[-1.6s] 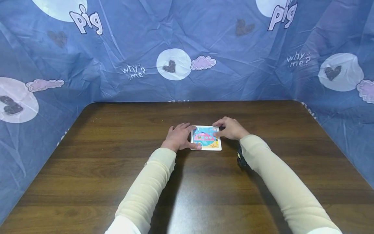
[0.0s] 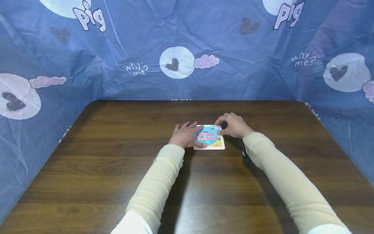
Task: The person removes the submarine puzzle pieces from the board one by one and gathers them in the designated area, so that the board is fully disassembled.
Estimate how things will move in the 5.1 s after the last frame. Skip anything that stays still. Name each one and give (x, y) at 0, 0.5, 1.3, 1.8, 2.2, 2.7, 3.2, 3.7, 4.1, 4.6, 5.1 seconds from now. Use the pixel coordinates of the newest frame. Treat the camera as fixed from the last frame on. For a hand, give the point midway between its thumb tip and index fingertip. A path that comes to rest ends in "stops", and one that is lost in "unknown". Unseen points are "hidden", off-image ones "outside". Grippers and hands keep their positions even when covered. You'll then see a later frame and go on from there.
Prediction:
light blue corner puzzle piece: (217, 129) (218, 128) (216, 126) (232, 125) (234, 126) stops
right hand: (214, 129) (214, 129) (215, 126) (230, 124) (231, 125) (230, 126) (228, 125) (218, 132) (214, 135) stops

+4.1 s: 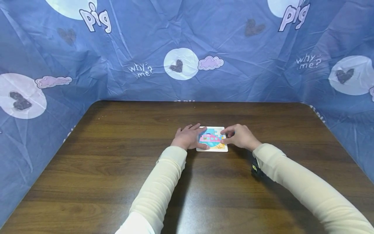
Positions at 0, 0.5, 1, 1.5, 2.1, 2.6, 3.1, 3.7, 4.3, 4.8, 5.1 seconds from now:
pink and blue submarine tail puzzle piece: (219, 139) (219, 139) (220, 139) (220, 138) (220, 139) (220, 139) (219, 137) (220, 139) (220, 140) (222, 135) (234, 130)
right hand: (218, 137) (218, 138) (218, 137) (219, 138) (218, 137) (218, 138) (219, 137) (220, 136) (218, 140) (222, 135) (233, 130)

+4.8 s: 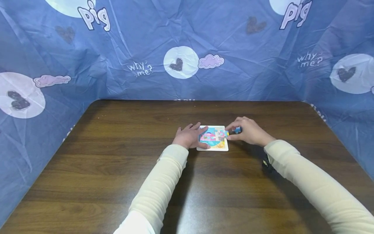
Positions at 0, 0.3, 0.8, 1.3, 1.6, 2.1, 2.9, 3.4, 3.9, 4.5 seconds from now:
pink and blue submarine tail puzzle piece: (223, 134) (235, 129) (247, 127) stops
right hand: (223, 134) (234, 129) (245, 127) (248, 128) (247, 127) (236, 130) (219, 142) stops

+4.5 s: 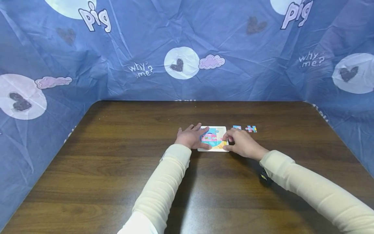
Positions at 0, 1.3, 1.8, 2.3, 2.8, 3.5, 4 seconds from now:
yellow corner puzzle piece: (223, 144) (233, 136) (259, 126) (267, 128) stops
right hand: (220, 144) (230, 137) (255, 127) (263, 129) (260, 128) (236, 128) (220, 129)

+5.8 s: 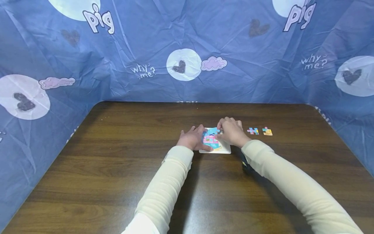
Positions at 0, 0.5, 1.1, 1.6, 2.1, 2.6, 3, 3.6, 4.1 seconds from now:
blue edge puzzle piece: (213, 131) (214, 131) (214, 129) (236, 133) (241, 141) stops
right hand: (214, 133) (214, 131) (214, 130) (234, 133) (238, 141) (228, 135) (217, 136) (213, 138) (213, 138)

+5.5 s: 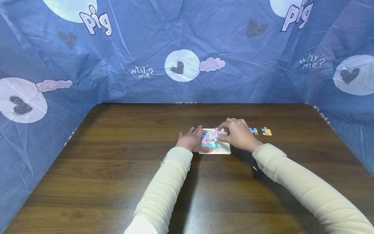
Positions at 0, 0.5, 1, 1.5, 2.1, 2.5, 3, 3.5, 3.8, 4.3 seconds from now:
pink submarine body puzzle piece: (217, 134) (236, 131) (255, 139) (256, 144) stops
right hand: (215, 134) (233, 132) (251, 140) (252, 143) (230, 140) (215, 145) stops

